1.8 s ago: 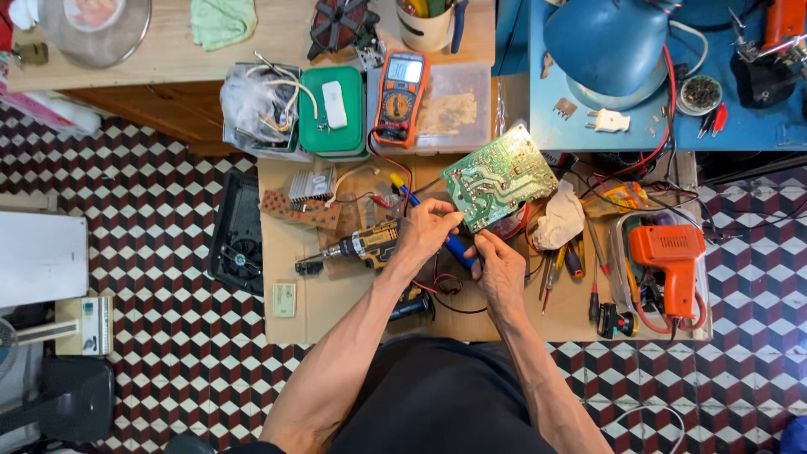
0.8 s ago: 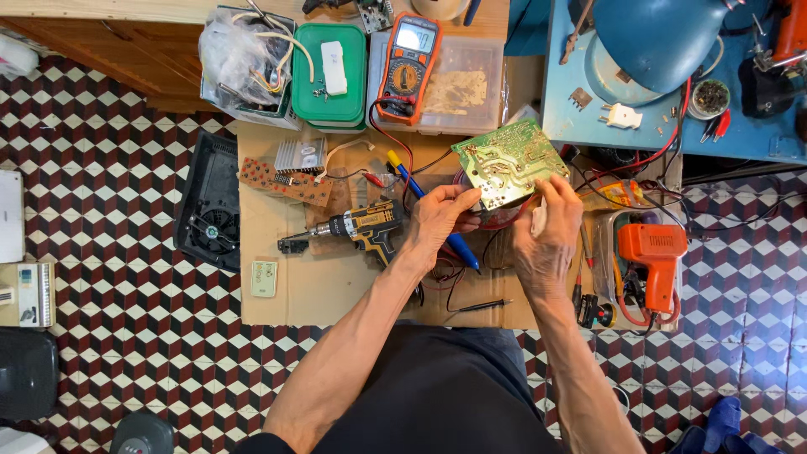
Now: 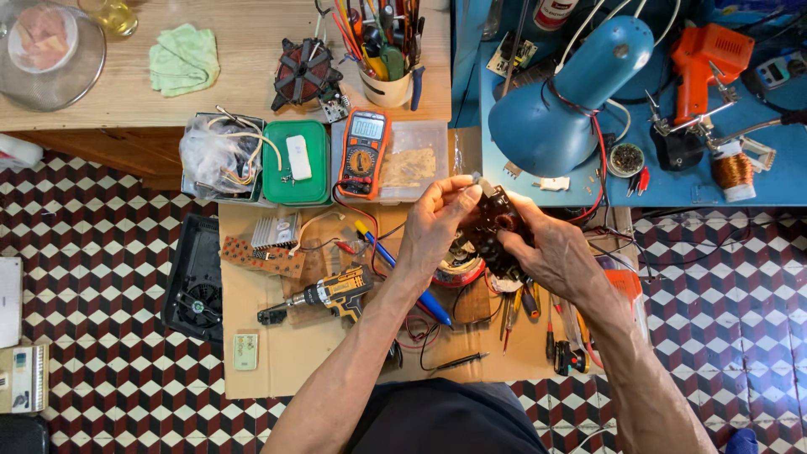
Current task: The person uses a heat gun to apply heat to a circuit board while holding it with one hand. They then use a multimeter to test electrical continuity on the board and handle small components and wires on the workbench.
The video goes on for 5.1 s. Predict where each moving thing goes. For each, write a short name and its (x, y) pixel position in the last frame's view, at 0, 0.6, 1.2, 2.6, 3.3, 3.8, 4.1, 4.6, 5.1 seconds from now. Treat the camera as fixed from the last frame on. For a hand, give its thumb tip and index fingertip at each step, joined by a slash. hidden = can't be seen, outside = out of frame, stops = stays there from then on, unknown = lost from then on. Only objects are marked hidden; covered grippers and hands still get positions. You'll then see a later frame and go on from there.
green circuit board: (497, 232) (501, 226) (500, 227) (489, 203) (467, 224) (463, 227) (466, 226) (464, 220) (462, 219)
orange soldering gun: (623, 288) (623, 288) (623, 288) (623, 288) (623, 288) (613, 282) (625, 308) (541, 313) (510, 294)
left hand: (472, 193)/(471, 182) (496, 187)/(490, 162) (499, 184)/(490, 160) (485, 191)/(475, 169) (416, 243)/(406, 230) (413, 250)/(410, 242) (415, 247)/(415, 240) stops
right hand: (505, 232)/(509, 190) (506, 219)/(507, 184) (503, 222)/(505, 187) (492, 224)/(493, 192) (461, 262)/(457, 231) (604, 306)/(637, 294) (611, 328)/(639, 319) (501, 323)/(507, 309) (479, 318)/(480, 295)

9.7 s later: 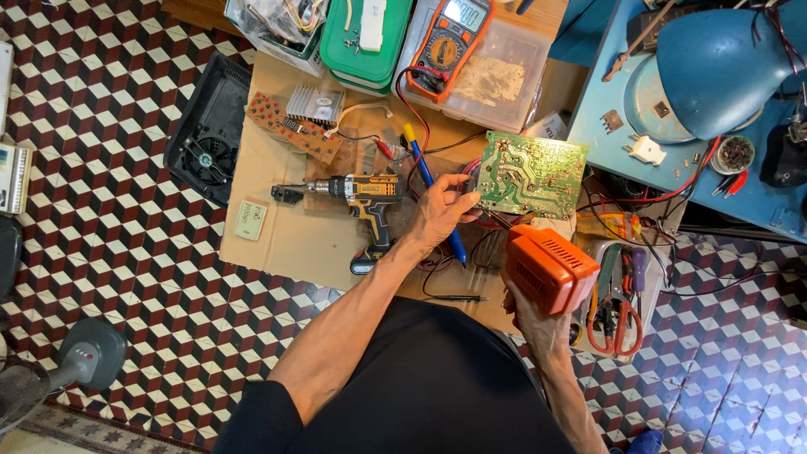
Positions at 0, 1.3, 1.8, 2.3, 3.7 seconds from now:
orange soldering gun: (551, 269) (560, 273) (572, 281) (577, 289) (556, 283)
left hand: (475, 195)/(468, 180) (474, 193)/(475, 190) (450, 170)/(466, 177) (438, 155)/(442, 169) (480, 198)/(475, 177)
right hand: (505, 279)/(524, 257) (511, 276)/(517, 272) (520, 283)/(525, 272) (525, 290)/(526, 280) (510, 288)/(517, 281)

